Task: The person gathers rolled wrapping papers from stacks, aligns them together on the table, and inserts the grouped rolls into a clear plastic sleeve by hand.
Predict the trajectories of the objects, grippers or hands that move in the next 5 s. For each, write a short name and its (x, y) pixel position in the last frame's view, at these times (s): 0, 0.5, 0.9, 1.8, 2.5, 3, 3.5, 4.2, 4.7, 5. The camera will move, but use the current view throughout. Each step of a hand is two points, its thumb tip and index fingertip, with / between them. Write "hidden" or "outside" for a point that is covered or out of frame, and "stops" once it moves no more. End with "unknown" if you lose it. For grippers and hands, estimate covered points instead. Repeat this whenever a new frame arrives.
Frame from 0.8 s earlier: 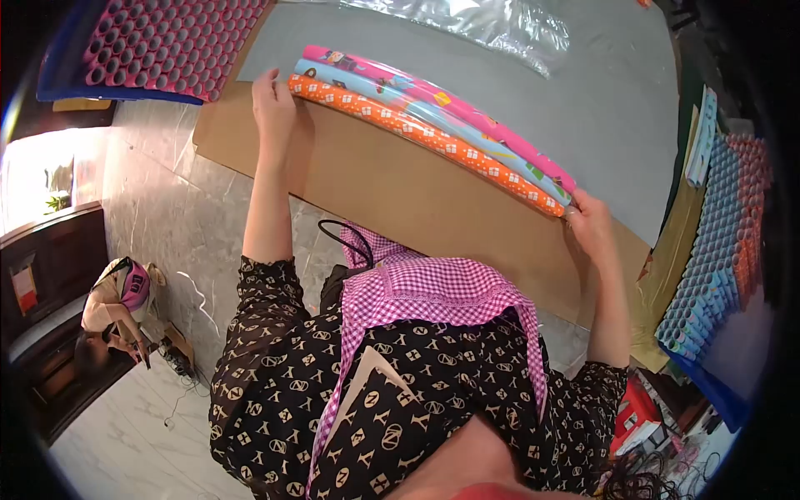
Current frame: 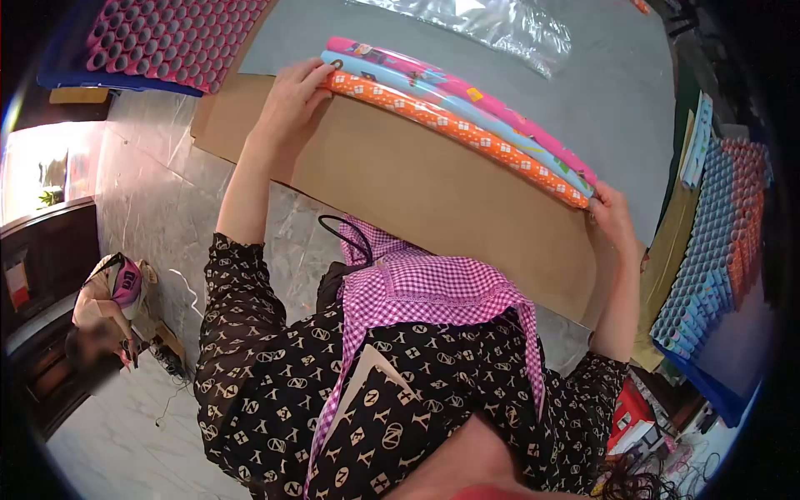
plastic-sleeved bundle of pink, blue and orange wrapping paper rolls: (465, 111) (481, 113) (497, 119) (493, 124) (487, 111) (475, 107) (471, 105) (479, 105) (474, 96) (445, 57)
left hand: (327, 88)/(332, 67) (334, 83)/(339, 67) (491, 156)/(509, 102) (559, 210)/(590, 184) (573, 193)/(577, 180) (571, 200)/(577, 186) (566, 196)/(570, 182) (402, 51)/(397, 31) (318, 37)/(321, 46) (278, 61)/(285, 68)
right hand: (593, 200)/(588, 195) (597, 192)/(590, 180) (589, 199)/(583, 192) (580, 211)/(580, 215) (589, 216)/(603, 198) (587, 201)/(584, 192) (581, 203)/(582, 199) (584, 186)/(591, 197) (600, 162)/(593, 165) (611, 89)/(606, 94)

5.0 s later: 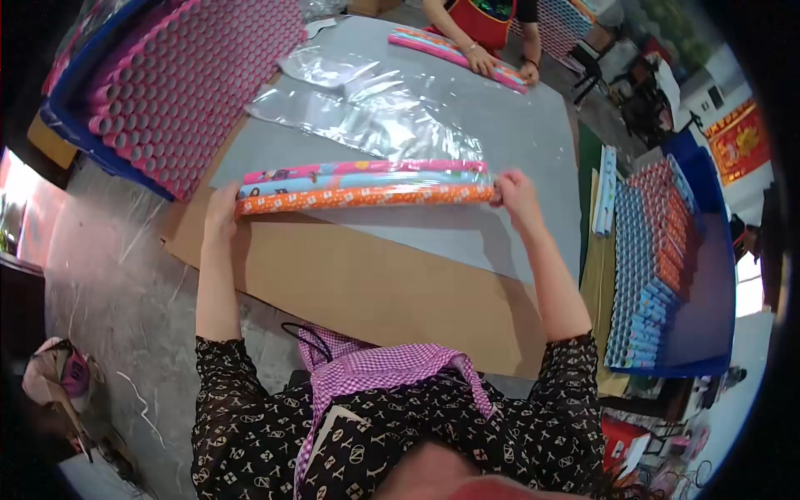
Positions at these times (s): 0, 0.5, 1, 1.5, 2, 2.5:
plastic-sleeved bundle of pink, blue and orange wrapping paper rolls: (365, 182) (288, 124) (268, 124) (261, 131) (260, 132) (257, 125)
left hand: (236, 182)/(242, 189) (210, 198)/(209, 187) (211, 188)/(200, 179) (230, 188)/(214, 169) (229, 188)/(216, 167) (228, 184)/(219, 164)
right hand: (497, 179)/(494, 184) (387, 56)/(388, 58) (335, 55)/(335, 59) (334, 62)/(335, 64) (331, 61)/(332, 63) (324, 45)/(328, 45)

